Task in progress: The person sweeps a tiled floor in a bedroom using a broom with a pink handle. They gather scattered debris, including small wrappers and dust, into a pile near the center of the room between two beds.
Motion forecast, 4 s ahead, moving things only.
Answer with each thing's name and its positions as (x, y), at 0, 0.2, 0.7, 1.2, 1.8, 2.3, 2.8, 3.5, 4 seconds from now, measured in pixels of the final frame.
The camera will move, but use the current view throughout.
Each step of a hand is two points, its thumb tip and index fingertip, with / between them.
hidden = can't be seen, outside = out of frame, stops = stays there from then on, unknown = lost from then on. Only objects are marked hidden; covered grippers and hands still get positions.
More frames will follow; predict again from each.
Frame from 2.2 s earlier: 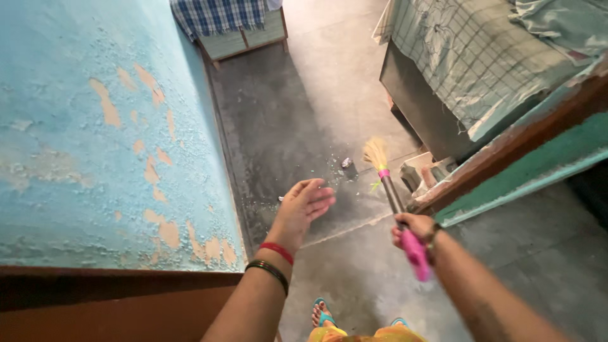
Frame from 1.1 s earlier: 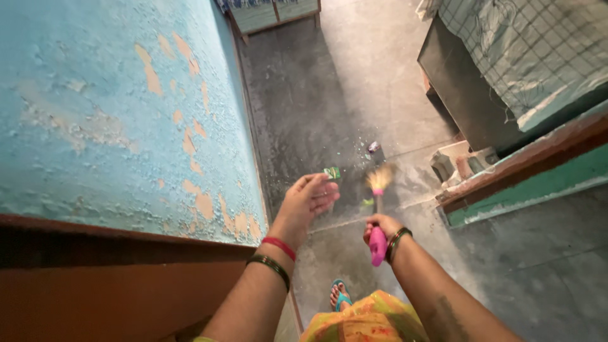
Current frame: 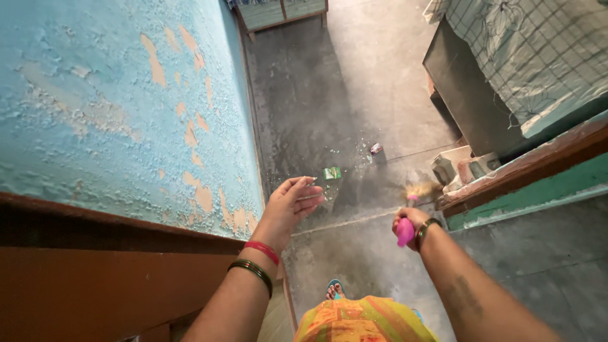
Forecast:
grass broom with pink handle: (411, 204) (405, 198) (381, 209) (514, 191) (451, 177) (459, 179) (494, 183) (458, 194) (442, 184)
left hand: (302, 181)/(311, 182) (303, 180)/(312, 181) (308, 181)/(316, 182) (366, 186)/(370, 186) (364, 189)/(370, 189) (369, 186)/(374, 185) (389, 187)/(393, 187) (384, 194)/(386, 192) (361, 182)/(365, 181)
right hand: (394, 212)/(396, 214) (392, 222)/(395, 224) (381, 226)/(385, 230) (582, 216)/(574, 201) (502, 161)/(483, 155) (520, 173)/(505, 158) (546, 184)/(537, 169) (504, 196)/(500, 189) (483, 195)/(479, 181)

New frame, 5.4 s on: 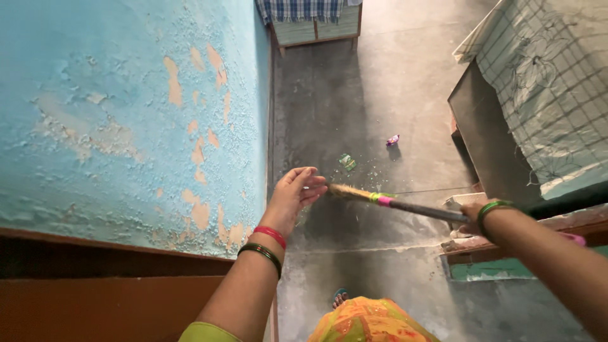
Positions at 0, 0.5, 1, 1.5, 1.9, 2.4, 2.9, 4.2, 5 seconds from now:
grass broom with pink handle: (421, 211) (396, 233) (395, 217) (386, 199) (364, 214) (366, 209) (372, 184) (365, 184) (346, 228)
left hand: (308, 170)/(314, 172) (300, 164)/(307, 165) (291, 165)/(301, 165) (278, 174)/(287, 173) (276, 182)/(285, 180) (258, 197)/(267, 195) (242, 211)/(251, 206) (247, 214)/(257, 211) (251, 220)/(261, 216)
right hand: (462, 232)/(464, 219) (441, 245)/(440, 232) (449, 224)/(442, 206) (433, 206)/(430, 197) (398, 216)/(395, 207) (401, 201)/(396, 194) (414, 168)/(406, 168) (396, 194)/(399, 182) (397, 223)/(378, 210)

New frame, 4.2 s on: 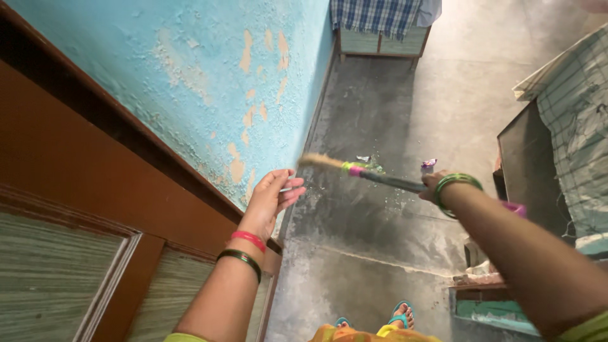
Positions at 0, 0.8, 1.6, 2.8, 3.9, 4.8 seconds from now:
grass broom with pink handle: (391, 181) (366, 213) (371, 206) (430, 241) (494, 258) (457, 256)
left hand: (283, 174)/(292, 174) (285, 180)/(294, 181) (278, 189)/(287, 190) (315, 196)/(321, 197) (396, 208)/(399, 208) (376, 214)/(381, 214)
right hand: (420, 196)/(425, 186) (417, 217)/(401, 204) (427, 206)/(404, 194) (468, 242)/(468, 239) (554, 288)/(539, 267) (502, 277)/(500, 260)

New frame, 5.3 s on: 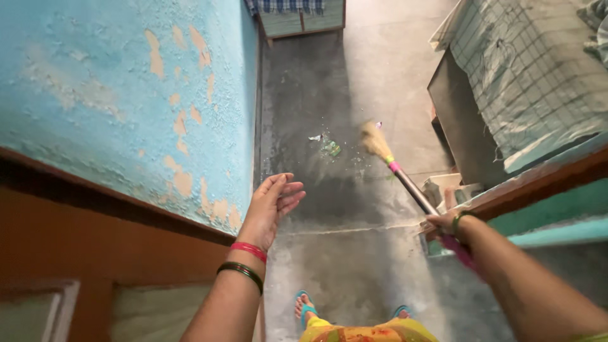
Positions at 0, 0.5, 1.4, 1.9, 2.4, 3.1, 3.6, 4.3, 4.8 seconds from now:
grass broom with pink handle: (411, 188) (340, 220) (326, 195) (344, 211) (356, 210) (363, 213) (366, 198) (383, 209) (382, 195)
left hand: (281, 177)/(291, 178) (244, 168)/(255, 170) (234, 169)/(246, 171) (239, 166)/(250, 169) (248, 163)/(259, 164) (255, 164)/(266, 166) (256, 164)/(267, 166) (248, 167)/(259, 169) (269, 161)/(279, 164)
right hand: (424, 230)/(433, 232) (303, 205)/(303, 206) (314, 209)/(315, 211) (314, 207)/(314, 209) (333, 220)/(333, 221) (339, 216)/(341, 218) (357, 230)/(368, 223) (360, 210)/(361, 211) (364, 205)/(365, 207)

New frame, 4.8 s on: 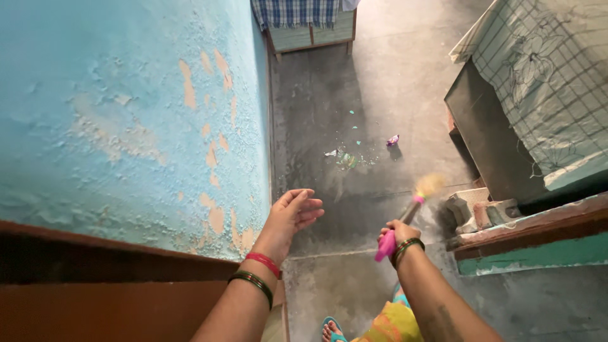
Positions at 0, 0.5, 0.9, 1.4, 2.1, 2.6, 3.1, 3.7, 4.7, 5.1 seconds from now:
grass broom with pink handle: (410, 213) (401, 188) (426, 183) (446, 177) (438, 169) (447, 172) (440, 176) (432, 179) (396, 199) (401, 204)
purple wrapper: (392, 141) (392, 141) (392, 141) (392, 141) (392, 141) (392, 141) (392, 141) (392, 141) (349, 127) (342, 138)
left hand: (302, 193)/(312, 194) (321, 169)/(329, 171) (321, 161)/(326, 163) (339, 147)/(345, 150) (371, 133)/(374, 138) (361, 150)/(364, 155) (386, 133)/(390, 140) (365, 140)/(370, 144) (301, 177)/(309, 177) (306, 173)/(315, 173)
right hand: (391, 224)/(392, 226) (388, 207)/(390, 210) (404, 178)/(405, 179) (416, 170)/(419, 171) (410, 172)/(411, 174) (433, 188)/(434, 189) (438, 205)/(440, 204) (432, 210)/(440, 199) (392, 223)/(395, 224) (391, 222)/(392, 224)

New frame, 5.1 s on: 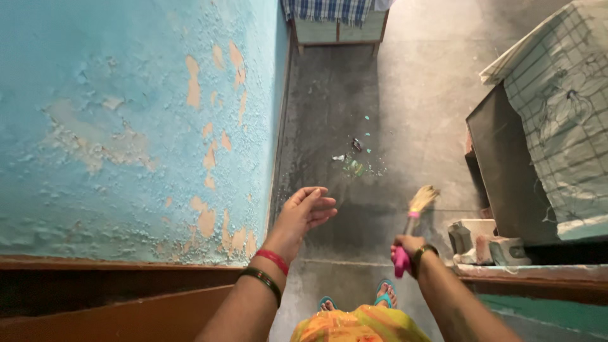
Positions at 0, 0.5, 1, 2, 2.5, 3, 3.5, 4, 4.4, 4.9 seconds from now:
grass broom with pink handle: (409, 228) (438, 205) (424, 219) (426, 214) (452, 211) (438, 231) (413, 215) (405, 193) (393, 222) (381, 183)
left hand: (315, 192)/(324, 192) (331, 190)/(339, 191) (349, 183)/(358, 185) (344, 164)/(350, 168) (361, 165)/(368, 169) (353, 153)/(358, 156) (330, 162)/(336, 163) (308, 172)/(316, 173) (318, 163)/(326, 164) (289, 148)/(298, 149)
right hand: (396, 245)/(397, 247) (481, 252)/(479, 236) (436, 251)/(443, 258) (465, 234)/(472, 224) (490, 233)/(496, 226) (481, 244)/(476, 234) (457, 224)/(451, 215) (442, 209)/(441, 201) (435, 223)/(424, 211) (423, 185)/(415, 176)

